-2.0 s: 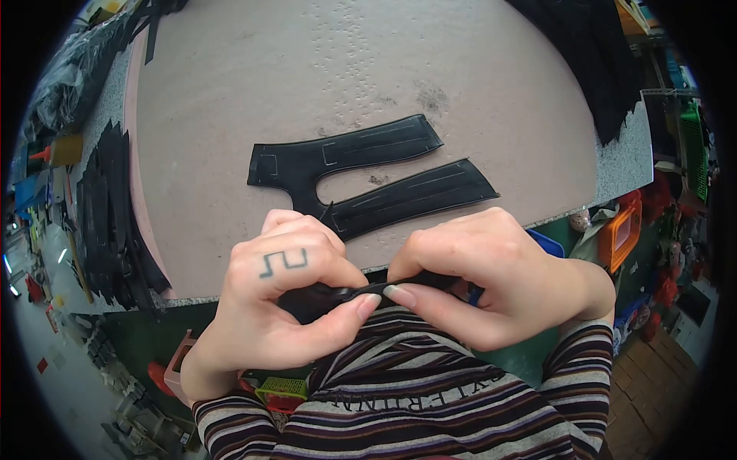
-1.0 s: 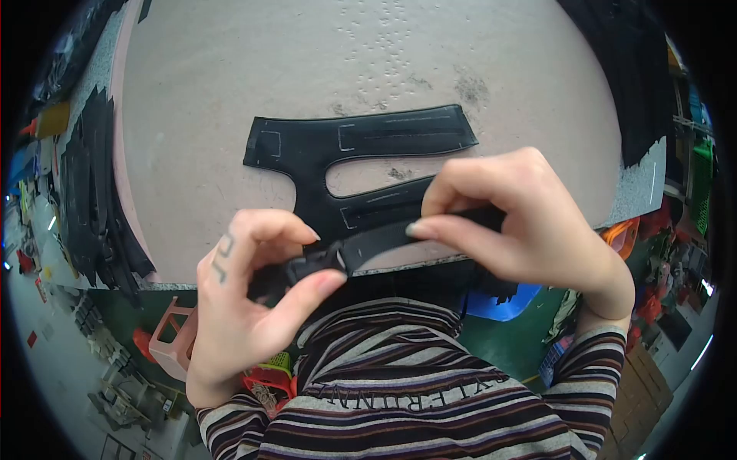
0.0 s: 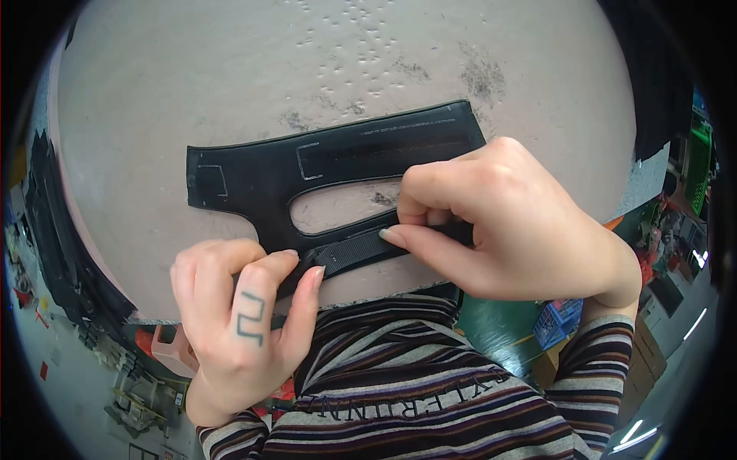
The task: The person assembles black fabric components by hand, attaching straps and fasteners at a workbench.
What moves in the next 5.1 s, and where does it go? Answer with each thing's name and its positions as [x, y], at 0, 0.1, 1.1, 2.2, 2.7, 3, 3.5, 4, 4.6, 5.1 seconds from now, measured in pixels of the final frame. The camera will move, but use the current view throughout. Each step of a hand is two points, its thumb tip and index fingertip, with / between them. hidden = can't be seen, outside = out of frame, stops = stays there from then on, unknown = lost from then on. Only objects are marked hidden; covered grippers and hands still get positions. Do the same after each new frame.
black H-shaped fabric panel: [280, 209] [280, 209] [280, 209] [280, 209] [280, 209] [280, 209] [280, 209] [280, 209] [291, 197] hidden
black webbing strap with buckle: [325, 258] [325, 258] [400, 237] [323, 256] [328, 269] [315, 266] [310, 265] [308, 267] [242, 328] hidden
left hand: [297, 273]/[284, 263] [297, 275]/[285, 262] [333, 272]/[347, 238] [250, 305]/[241, 255] [284, 319]/[257, 316] [259, 292]/[249, 302] [242, 309]/[230, 320] [227, 299]/[216, 305] [192, 222]/[147, 180] [60, 299]/[56, 293]
right hand: [406, 230]/[430, 227] [406, 230]/[430, 226] [529, 197]/[546, 192] [456, 283]/[487, 220] [361, 299]/[361, 268] [344, 316]/[325, 272] [311, 339]/[316, 302] [297, 315]/[256, 284] [293, 319]/[248, 288] [528, 212]/[551, 193]

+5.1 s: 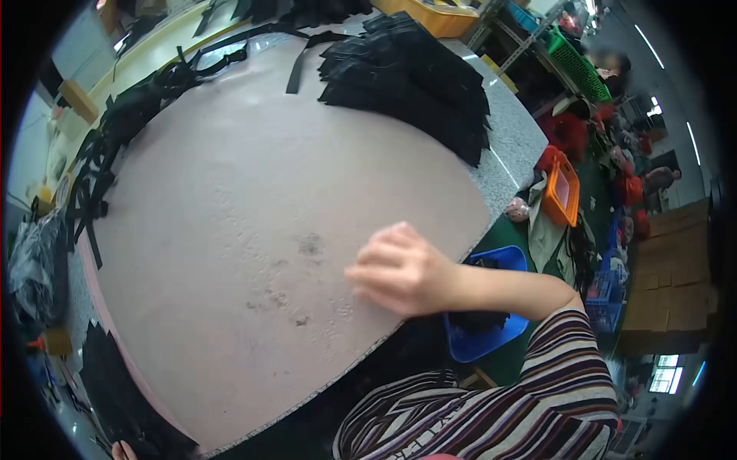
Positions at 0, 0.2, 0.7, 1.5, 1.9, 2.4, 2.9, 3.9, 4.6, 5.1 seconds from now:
black H-shaped fabric panel with printed lettering: hidden hidden [371, 136] [241, 369] [393, 398] [308, 349] [326, 331] [329, 327] [327, 329] [325, 341]
black H-shaped fabric panel: hidden hidden [364, 158] [198, 254] [163, 259] [163, 289] [183, 301] stops
left hand: [124, 441]/[119, 439] [116, 426]/[103, 435] [157, 401]/[144, 391] [157, 235]/[161, 232] [125, 245]/[131, 245] [123, 276]/[120, 263] [325, 360]/[328, 333] [315, 361]/[327, 335] [312, 358]/[326, 334] [326, 364]/[310, 344]
right hand: [364, 283]/[359, 268] [436, 75]/[447, 56] [404, 163]/[389, 143] [332, 370]/[286, 361] [454, 373]/[427, 377] [364, 365]/[337, 348] [385, 353]/[357, 310] [405, 342]/[361, 302] [419, 329]/[390, 289] [370, 339]/[340, 313]

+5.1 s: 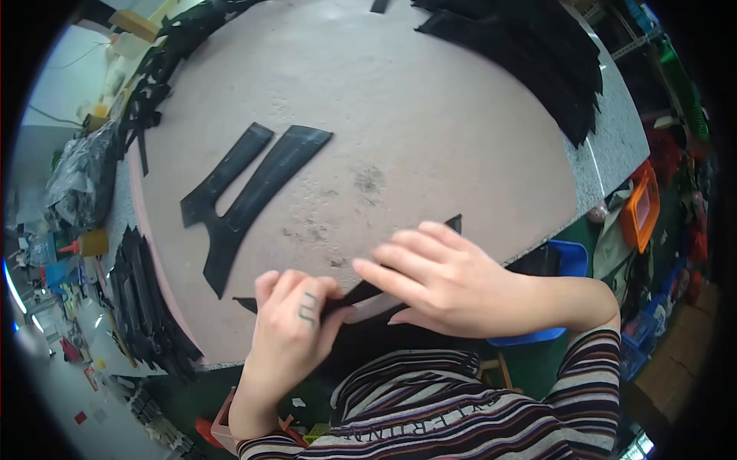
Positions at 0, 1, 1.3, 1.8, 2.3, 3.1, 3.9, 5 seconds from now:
black H-shaped fabric panel with printed lettering: [351, 297] outside hidden hidden hidden hidden hidden hidden
black H-shaped fabric panel: [217, 219] [225, 204] [296, 292] [293, 299] stops
black webbing strap with buckle: [380, 6] [380, 6] outside [204, 52] [317, 362] [308, 346] [306, 320] [341, 309]
left hand: [347, 318]/[334, 295] [222, 248]/[215, 212] [341, 340]/[338, 317] [256, 310]/[226, 277] [315, 378]/[305, 352] [311, 363]/[289, 343] [311, 338]/[291, 321] [331, 335]/[331, 316]
right hand: [401, 310]/[376, 273] [568, 50]/[568, 8] outside [294, 60]/[316, 59] [344, 376]/[357, 359] [355, 336]/[367, 327] [350, 317]/[365, 308] [420, 285]/[436, 285]

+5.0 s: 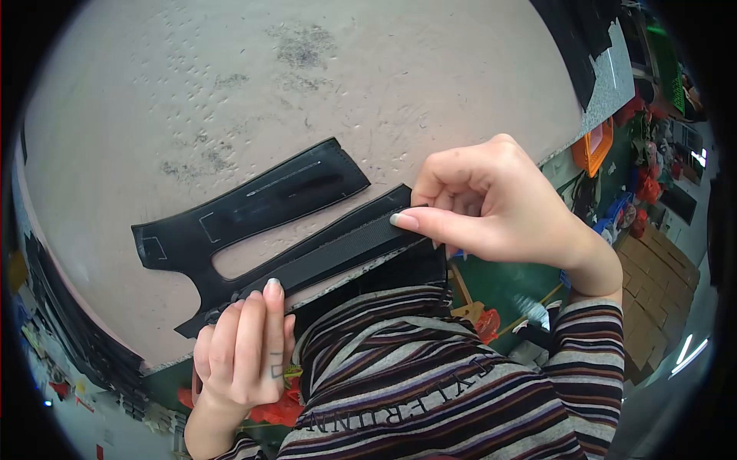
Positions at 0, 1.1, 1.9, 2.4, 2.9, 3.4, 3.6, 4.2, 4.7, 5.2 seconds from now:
black H-shaped fabric panel: [205, 264] [205, 264] [205, 264] [205, 264] [205, 264] [205, 264] [205, 264] [112, 343] [73, 325] [75, 324]
black webbing strap with buckle: [282, 278] [275, 281] [178, 358] [171, 344] [174, 340] [163, 350] [170, 355] [115, 350] [73, 349] hidden
black H-shaped fabric panel: hidden hidden hidden hidden hidden hidden hidden hidden outside [175, 255]
left hand: [276, 313]/[268, 288] [286, 316]/[264, 282] [238, 351]/[212, 353] [219, 328]/[211, 337] [205, 336]/[203, 343] [236, 356]/[194, 332] [228, 367]/[201, 332] [73, 374]/[60, 365] [77, 383]/[63, 381] unknown
right hand: [406, 223]/[429, 219] [384, 297]/[389, 246] [296, 318]/[280, 304] [290, 336]/[273, 319] [264, 351]/[262, 332] [247, 323]/[212, 325] [249, 323]/[219, 317] [343, 314]/[313, 310] outside [290, 311]/[236, 298]

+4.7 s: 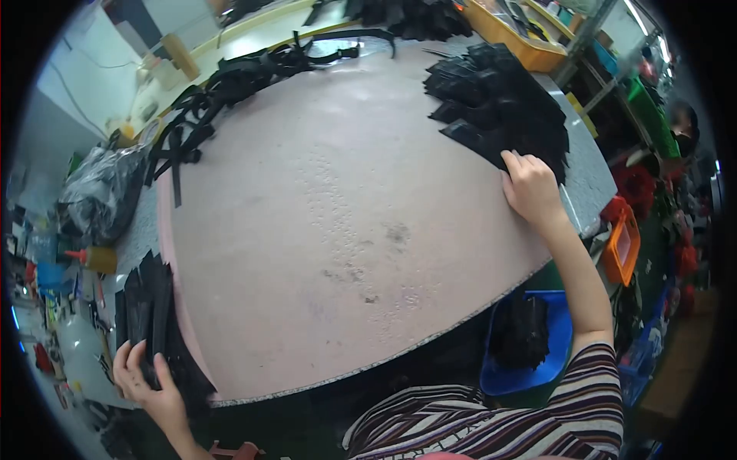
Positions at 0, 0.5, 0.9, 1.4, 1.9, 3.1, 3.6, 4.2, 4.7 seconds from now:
black H-shaped fabric panel: [495, 144] [314, 315] stops
black webbing strap with buckle: hidden hidden [250, 48] [341, 280] [347, 344] [331, 338] [356, 329] stops
left hand: [152, 359]/[138, 348] [262, 106]/[261, 82] [243, 42]/[240, 43] [290, 308]/[277, 268] [335, 359]/[324, 344] [317, 350]/[306, 338] [339, 348]/[344, 333] [327, 364]/[346, 336] [333, 358]/[346, 333]
right hand: [509, 172]/[506, 155] [373, 358]/[349, 340] [362, 269]/[348, 252] [352, 278]/[345, 305] [366, 352]/[372, 336] [367, 325]/[384, 318] [393, 320]/[410, 311] [436, 298]/[454, 294] [424, 351]/[415, 319]

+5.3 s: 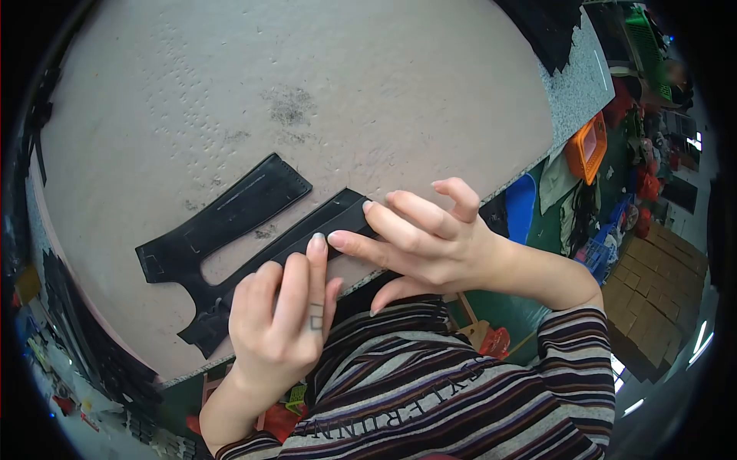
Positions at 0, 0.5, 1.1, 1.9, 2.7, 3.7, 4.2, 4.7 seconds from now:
black H-shaped fabric panel: [196, 276] [196, 276] [196, 276] [196, 276] [196, 276] [84, 360] [72, 361] [73, 382]
black webbing strap with buckle: [248, 278] [232, 299] [220, 314] [214, 312] [216, 314] [100, 362] [89, 362] [87, 384]
left hand: [320, 281]/[320, 244] [297, 319]/[291, 288] [212, 342]/[190, 341] [209, 335]/[195, 333] [204, 353]/[188, 347] [75, 396]/[69, 389] [107, 380]/[90, 370] [159, 350]/[143, 339]
right hand: [369, 305]/[344, 239] [386, 288]/[409, 239] [279, 338]/[270, 307] [258, 357]/[253, 336] [260, 360]/[209, 330] [324, 295]/[281, 289] outside outside

